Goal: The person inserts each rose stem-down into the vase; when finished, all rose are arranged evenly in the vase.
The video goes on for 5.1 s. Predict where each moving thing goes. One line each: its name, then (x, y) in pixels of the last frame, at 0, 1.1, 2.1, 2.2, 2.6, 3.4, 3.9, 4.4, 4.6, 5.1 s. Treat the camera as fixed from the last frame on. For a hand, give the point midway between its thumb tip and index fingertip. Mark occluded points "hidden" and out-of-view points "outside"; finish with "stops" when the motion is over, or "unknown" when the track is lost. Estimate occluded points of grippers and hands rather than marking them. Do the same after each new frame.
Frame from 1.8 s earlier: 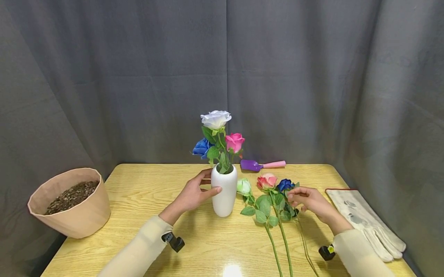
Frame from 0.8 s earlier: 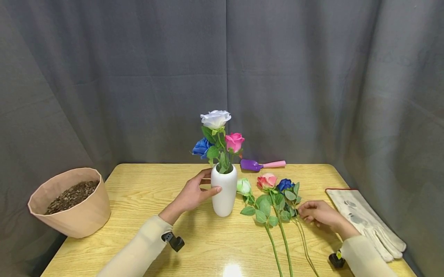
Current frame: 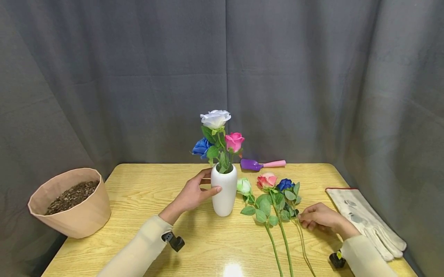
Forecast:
dark blue rose: (286, 187) (290, 183) (291, 165) (292, 162) (297, 149) (295, 135) (301, 126) (308, 120) stops
right hand: (295, 215) (295, 212) (292, 194) (292, 192) (289, 180) (280, 167) (278, 158) (278, 150) (277, 148) (274, 146)

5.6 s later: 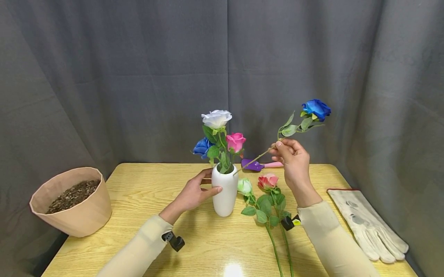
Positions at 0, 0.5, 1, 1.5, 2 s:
dark blue rose: (314, 115) (310, 115) (291, 116) (289, 115) (276, 119)
right hand: (276, 142) (271, 142) (259, 146) (255, 146) (247, 151)

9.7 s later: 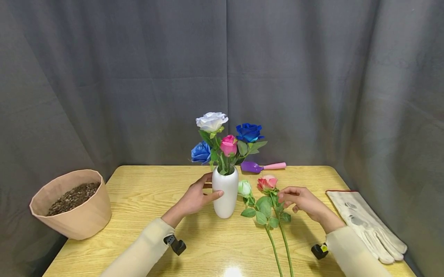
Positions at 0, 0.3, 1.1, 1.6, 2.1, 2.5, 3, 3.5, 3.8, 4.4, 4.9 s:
coral pink rose: (268, 185) (268, 185) (268, 185) (268, 185) (268, 185) (268, 185) (268, 186) (268, 185) (271, 180) (285, 161) (294, 148)
right hand: (276, 192) (280, 197) (283, 212) (282, 220) (279, 221) (278, 222) (277, 222) (279, 220) (281, 214) (283, 198) (282, 186)

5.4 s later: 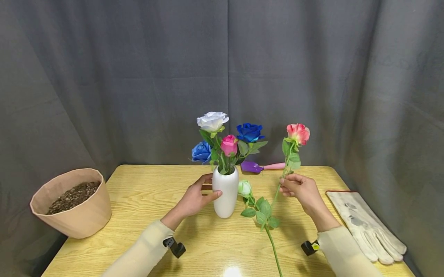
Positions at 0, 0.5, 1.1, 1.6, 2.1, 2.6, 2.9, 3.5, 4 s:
coral pink rose: (296, 139) (303, 130) (324, 123) (336, 121) (341, 119) (336, 116) (323, 115) (307, 114) (307, 119)
right hand: (278, 177) (276, 168) (279, 156) (282, 150) (281, 145) (274, 144) (264, 146) (254, 150) (251, 153)

